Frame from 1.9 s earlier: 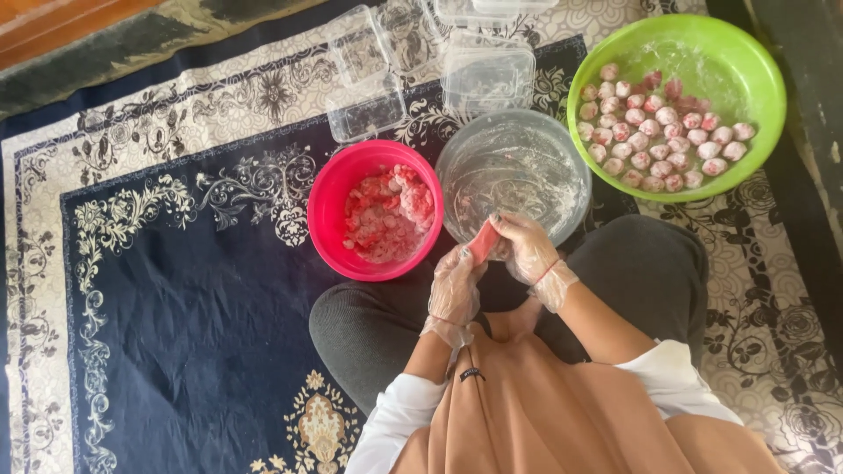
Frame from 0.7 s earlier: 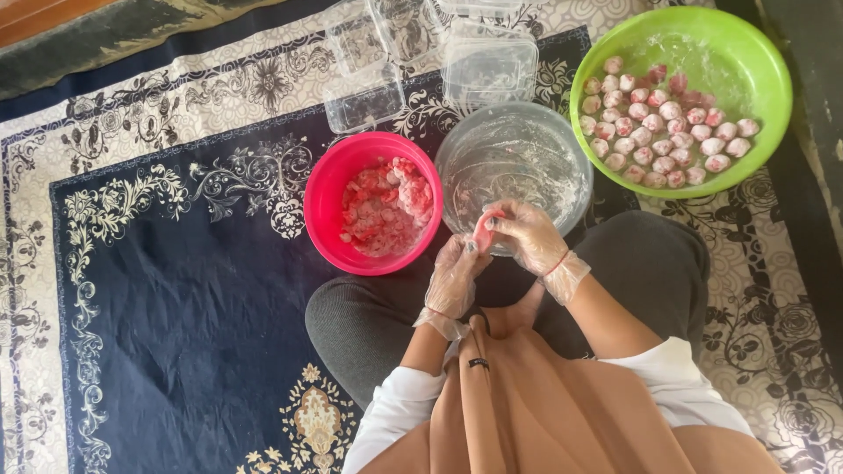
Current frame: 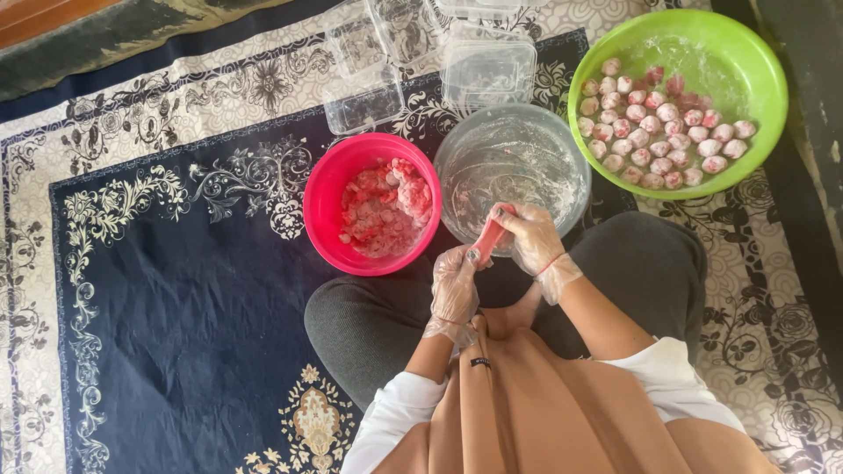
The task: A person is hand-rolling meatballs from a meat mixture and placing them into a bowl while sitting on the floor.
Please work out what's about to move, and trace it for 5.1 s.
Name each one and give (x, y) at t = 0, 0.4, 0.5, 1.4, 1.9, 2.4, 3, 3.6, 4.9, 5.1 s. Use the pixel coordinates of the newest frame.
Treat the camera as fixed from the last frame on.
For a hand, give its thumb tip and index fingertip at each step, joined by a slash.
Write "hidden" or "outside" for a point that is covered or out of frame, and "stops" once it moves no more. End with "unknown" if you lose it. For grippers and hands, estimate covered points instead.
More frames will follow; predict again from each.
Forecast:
small lump of pink meat mixture: (489, 237) (490, 237) (494, 238) (495, 240) (455, 221) (474, 236) (484, 236) (481, 227) (504, 234) (501, 237)
left hand: (479, 249)/(489, 258) (485, 262)/(486, 263) (488, 266)/(489, 268) (484, 278)/(483, 278) (450, 228)/(463, 226) (479, 242)/(475, 240) (483, 246)/(481, 240) (483, 238)/(477, 243) (500, 266)/(493, 264) (493, 270)/(488, 264)
right hand: (493, 210)/(494, 213) (494, 207)/(495, 208) (502, 199)/(500, 205) (506, 195)/(506, 201) (476, 245)/(455, 238) (464, 244)/(462, 233) (486, 207)/(483, 214) (470, 228)/(472, 219) (515, 189)/(517, 204) (514, 190)/(516, 208)

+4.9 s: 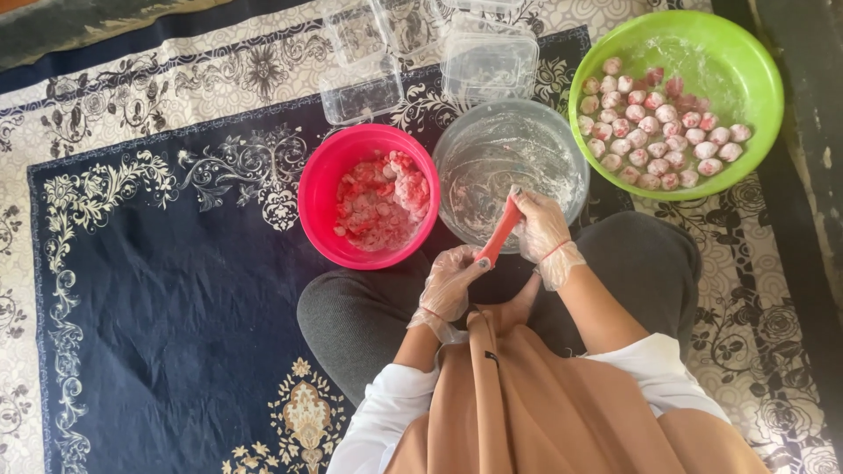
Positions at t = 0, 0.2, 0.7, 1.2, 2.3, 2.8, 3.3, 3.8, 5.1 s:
small lump of pink meat mixture: (501, 229) (497, 232) (453, 222) (469, 230) (477, 233) (483, 236) (487, 236) (456, 230) (465, 240)
left hand: (496, 262)/(489, 259) (490, 265)/(485, 259) (458, 228)/(461, 221) (477, 238)/(474, 235) (482, 248)/(481, 250) (484, 251)/(484, 250) (475, 247)/(484, 254) (445, 234)/(465, 239) (448, 246)/(464, 230)
right hand: (512, 184)/(514, 200) (512, 185)/(512, 203) (458, 243)/(450, 214) (455, 240)/(458, 219) (475, 238)/(474, 229) (486, 221)/(486, 219) (498, 204)/(499, 212) (469, 245)/(456, 214) (460, 244)/(460, 237)

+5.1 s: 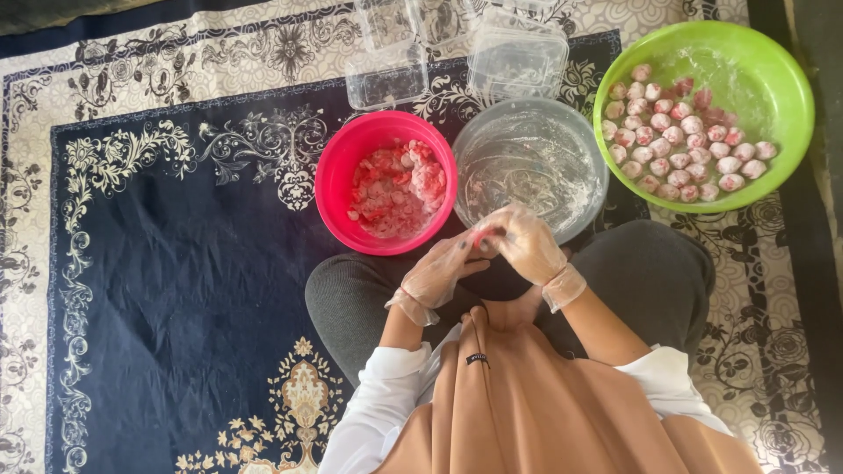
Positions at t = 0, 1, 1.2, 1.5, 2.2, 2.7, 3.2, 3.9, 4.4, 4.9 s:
small lump of pink meat mixture: (482, 237) (456, 246) (461, 247) (460, 253) (459, 265) (459, 251) (453, 257) hidden hidden hidden
left hand: (465, 241)/(481, 227) (405, 215)/(445, 194) (410, 215)/(456, 195) (407, 214)/(445, 195) (414, 213)/(455, 201) (419, 220)/(453, 208) (422, 217)/(459, 204) (418, 214)/(445, 190) (467, 222)/(489, 212) (430, 285)/(432, 223)
right hand: (477, 240)/(478, 233) (461, 248)/(453, 230) (459, 253)/(453, 231) (462, 257)/(450, 248) (451, 264)/(444, 243) (534, 253)/(477, 232) (448, 265)/(444, 245) (434, 282)/(431, 236) (458, 229)/(466, 173) (448, 242)/(460, 187)

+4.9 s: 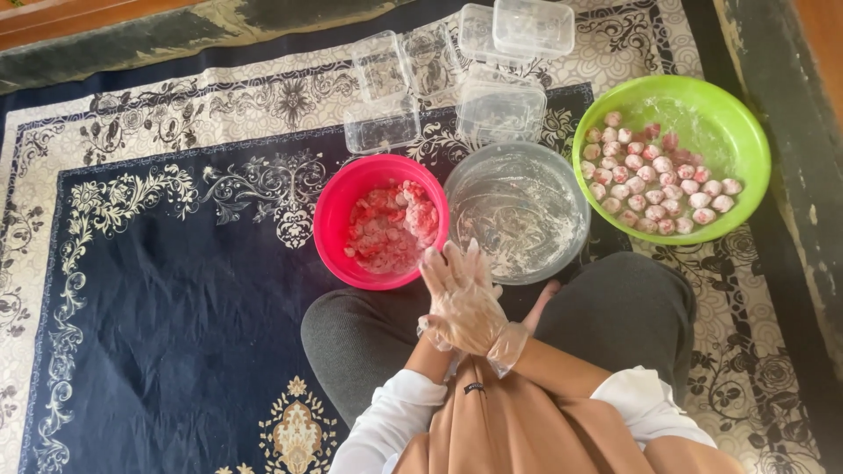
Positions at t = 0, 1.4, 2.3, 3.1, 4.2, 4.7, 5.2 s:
left hand: (422, 318)/(423, 260) (433, 266)/(461, 235) (443, 263)/(463, 230) (438, 280)/(442, 238) (519, 259)/(491, 230) (488, 244)/(507, 229) (453, 243)/(492, 227)
right hand: (439, 278)/(448, 227) (445, 263)/(459, 215) (440, 265)/(453, 214) (432, 289)/(442, 235) (416, 304)/(424, 245) (442, 272)/(461, 220) (462, 258)/(466, 209)

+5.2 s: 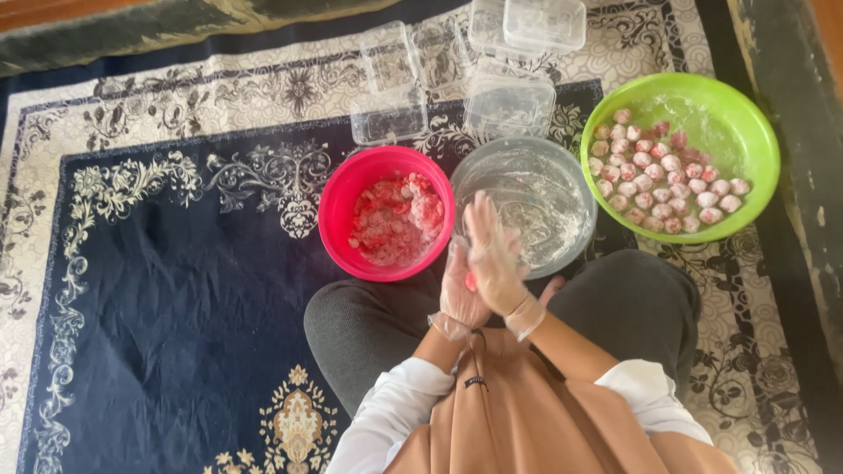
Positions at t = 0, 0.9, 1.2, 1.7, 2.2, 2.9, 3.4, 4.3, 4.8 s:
small lump of pink meat mixture: (472, 280) (507, 222) (494, 234) (479, 247) (471, 241) (503, 252) (502, 252) (501, 250) hidden
left hand: (454, 235)/(494, 221) (390, 235)/(428, 209) (374, 239)/(410, 218) (378, 240)/(416, 222) stops
right hand: (465, 251)/(469, 202) (497, 233)/(492, 226) (487, 238)/(492, 236) (519, 259)/(526, 259) (471, 242)/(465, 226) (493, 258)/(497, 255) (496, 261)/(488, 253) (499, 267)/(498, 262) (505, 259)/(507, 259)

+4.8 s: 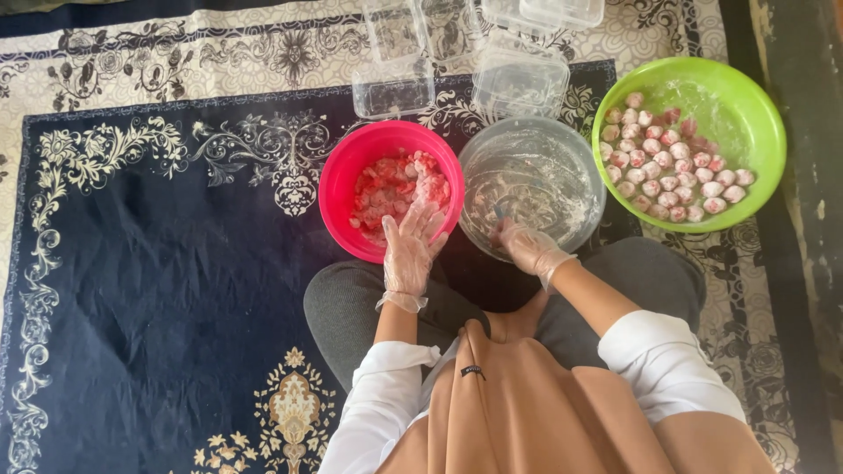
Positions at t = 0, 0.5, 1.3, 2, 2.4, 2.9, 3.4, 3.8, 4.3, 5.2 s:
left hand: (381, 218)/(421, 201) (382, 217)/(422, 200) (391, 213)/(424, 199) (400, 210)/(435, 198) (367, 209)/(393, 190) (328, 202)/(338, 185) (315, 205)/(333, 186) (313, 207)/(330, 188) (314, 209)/(332, 188) (324, 203)/(341, 185)
right hand: (504, 236)/(506, 236) (488, 242)/(490, 240) (747, 169)/(743, 155) (746, 166)/(742, 152) (544, 158)/(538, 154) (406, 220)/(402, 199) (382, 204)/(399, 187) (384, 201)/(394, 201) (392, 190)/(401, 188) (394, 205)/(397, 201)

